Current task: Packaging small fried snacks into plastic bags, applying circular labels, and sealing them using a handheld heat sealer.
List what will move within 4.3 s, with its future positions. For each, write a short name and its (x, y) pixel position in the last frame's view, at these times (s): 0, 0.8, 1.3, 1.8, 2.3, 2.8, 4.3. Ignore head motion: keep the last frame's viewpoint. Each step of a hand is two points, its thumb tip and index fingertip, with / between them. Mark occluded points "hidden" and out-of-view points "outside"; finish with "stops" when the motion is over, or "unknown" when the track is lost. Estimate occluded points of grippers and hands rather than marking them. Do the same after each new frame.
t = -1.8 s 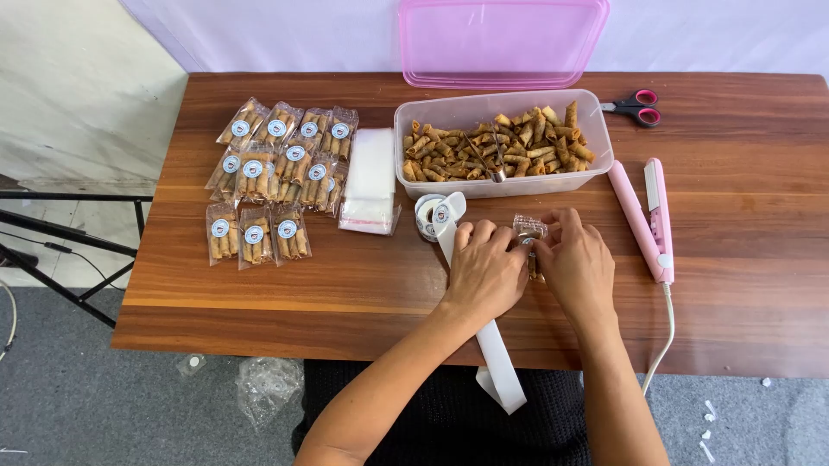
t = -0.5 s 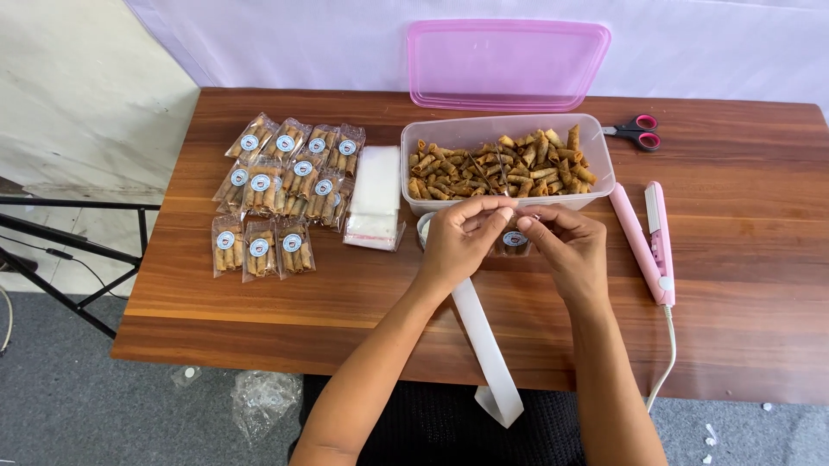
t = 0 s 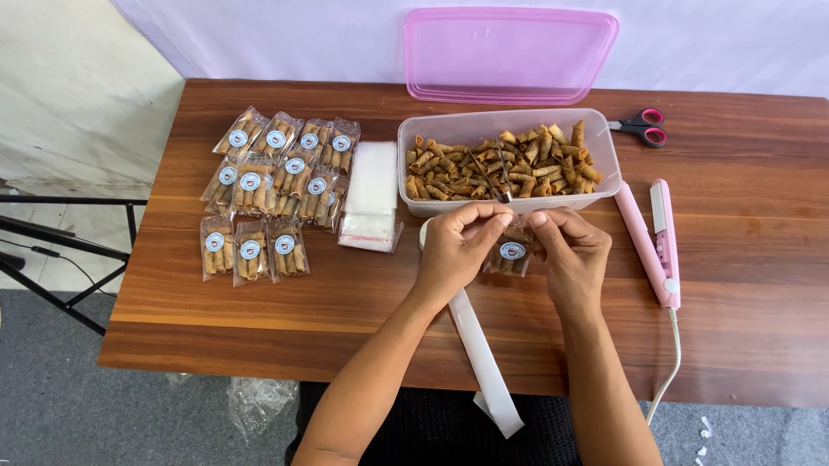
labeled snack packet: (510, 247) (478, 208) (328, 158) (326, 163) (315, 157) stops
left hand: (508, 217)/(511, 203) (459, 228)/(457, 187) (320, 180)/(306, 153) (325, 169)/(322, 155) (337, 186)/(341, 174) (360, 215)/(361, 204) (446, 176)/(447, 162)
right hand: (535, 215)/(527, 217) (496, 210)/(490, 190) (341, 187)/(342, 153) (342, 166)/(336, 138) (366, 199)/(362, 196) (376, 214)/(379, 210) (490, 174)/(490, 166)

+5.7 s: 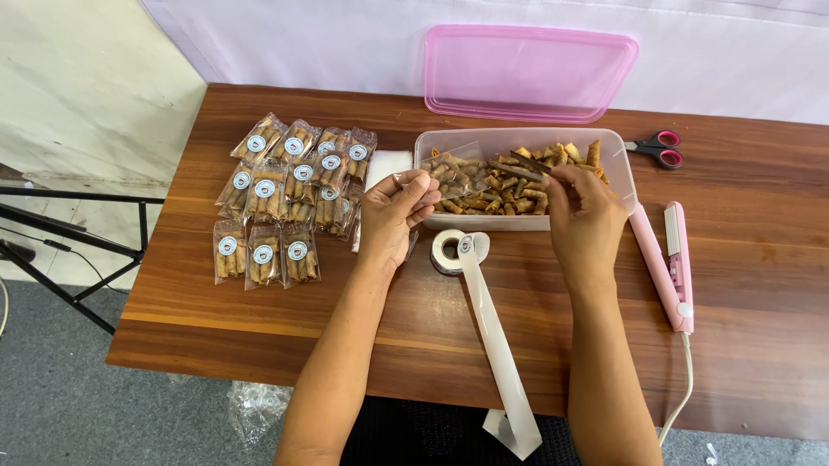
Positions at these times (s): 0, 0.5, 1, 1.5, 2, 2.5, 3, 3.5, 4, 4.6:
metal tongs: (528, 168) (544, 165) (563, 172) (574, 170) (569, 176) (569, 176) (570, 176) (567, 177) stops
right hand: (548, 177)/(553, 172) (560, 174)/(578, 151) (580, 174)/(594, 156) (608, 166)/(614, 159) (608, 172)/(614, 157) (609, 171)/(613, 157) (608, 171)/(614, 156) (606, 172)/(612, 157) (601, 172)/(608, 157) (600, 176)/(608, 156)

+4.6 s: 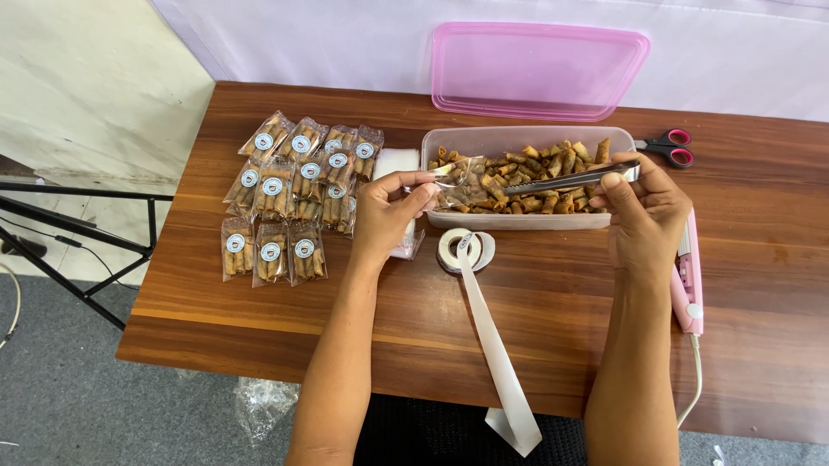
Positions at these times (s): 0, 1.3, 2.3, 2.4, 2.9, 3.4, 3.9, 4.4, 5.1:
metal tongs: (571, 180) (576, 175) (574, 175) (573, 176) (553, 179) (525, 187) (520, 190) (537, 179) (535, 182)
left hand: (433, 188)/(433, 177) (422, 181)/(426, 168) (431, 187)/(433, 180) (432, 188)/(433, 180) (442, 192)/(443, 181) (455, 194)/(446, 176) (457, 199)/(450, 185) (440, 188)/(443, 175) (429, 185)/(428, 171)
right hand: (607, 174)/(616, 154) (611, 170)/(618, 155) (609, 170)/(617, 156) (609, 171)/(615, 157) (590, 173)/(596, 158) (560, 178)/(569, 161) (553, 183)/(562, 166) (575, 176)/(583, 160) (550, 181)/(561, 163)

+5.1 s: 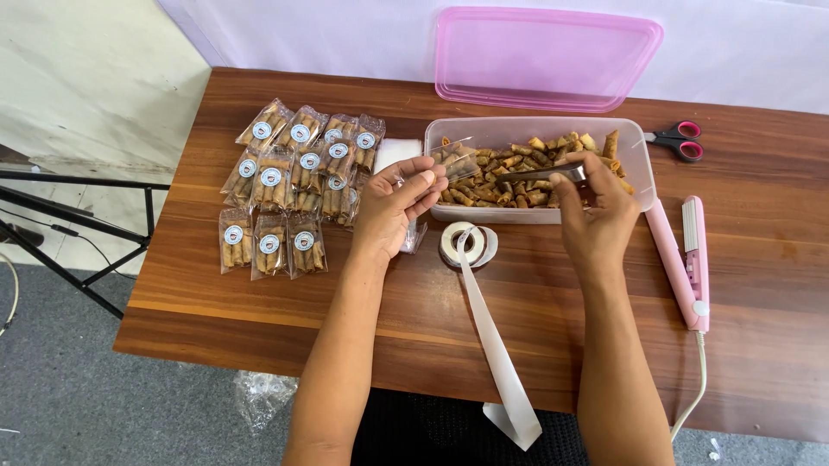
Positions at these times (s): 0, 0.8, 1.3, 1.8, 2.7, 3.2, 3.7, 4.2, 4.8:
metal tongs: (540, 173) (586, 154) (551, 164) (554, 163) (543, 171) (547, 167) (543, 167) (529, 173) (522, 174)
left hand: (431, 176)/(430, 161) (441, 184)/(439, 167) (438, 176)/(433, 161) (445, 182)/(440, 171) (439, 180)/(435, 161) (448, 186)/(441, 169) (453, 186)/(444, 165) (451, 184)/(446, 162) (421, 168)/(417, 151)
right hand: (556, 173)/(568, 154) (628, 159)/(634, 153) (591, 166)/(600, 157) (594, 167)/(602, 158) (581, 168)/(591, 154) (586, 167)/(594, 157) (579, 170)/(588, 159) (569, 174)/(579, 159) (535, 175)/(553, 156)

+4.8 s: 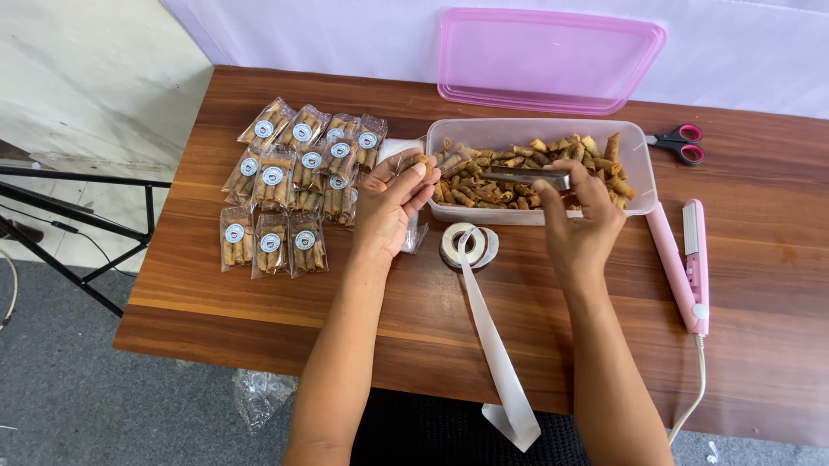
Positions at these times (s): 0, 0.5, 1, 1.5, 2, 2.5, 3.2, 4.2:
clear plastic bag: (438, 163) (441, 166) (446, 164) (462, 182) (462, 187) stops
metal tongs: (526, 176) (531, 172) (574, 164) (550, 173) (541, 175) (534, 178) (532, 181) (544, 175)
small fried snack roll: hidden hidden (495, 157) (472, 170) (463, 176) (456, 178) (458, 186) (460, 177)
left hand: (424, 169)/(420, 151) (428, 171)/(426, 154) (429, 173)/(427, 159) (453, 187)/(448, 165) (449, 191)/(446, 168) (453, 194)/(449, 171) (459, 198)/(457, 174) (460, 193)/(456, 170)
right hand: (539, 177)/(557, 158) (549, 174)/(560, 159) (615, 164)/(622, 153) (588, 168)/(595, 159) (580, 170)/(587, 159) (573, 172)/(578, 162) (572, 173)/(576, 164) (583, 173)/(590, 161)

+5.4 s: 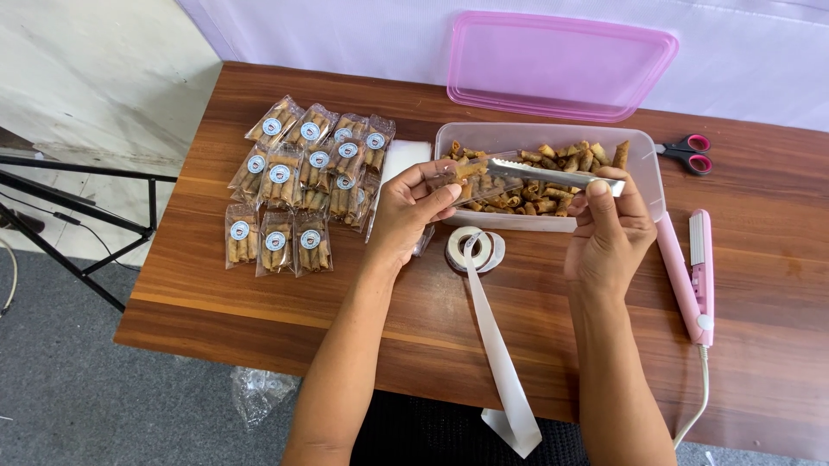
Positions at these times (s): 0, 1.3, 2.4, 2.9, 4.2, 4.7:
clear plastic bag: (471, 183) (475, 190) (477, 191) (446, 164) (454, 169) (454, 168)
metal tongs: (556, 176) (544, 183) (543, 183) (571, 176) (613, 174) (578, 177)
left hand: (460, 189)/(453, 162) (461, 191)/(457, 164) (467, 194)/(464, 168) (430, 171)/(427, 157) stops
right hand: (597, 182)/(604, 172) (588, 181)/(589, 172) (590, 180)/(589, 174) (610, 172)/(611, 172) (635, 170)/(645, 171) (607, 175)/(618, 168)

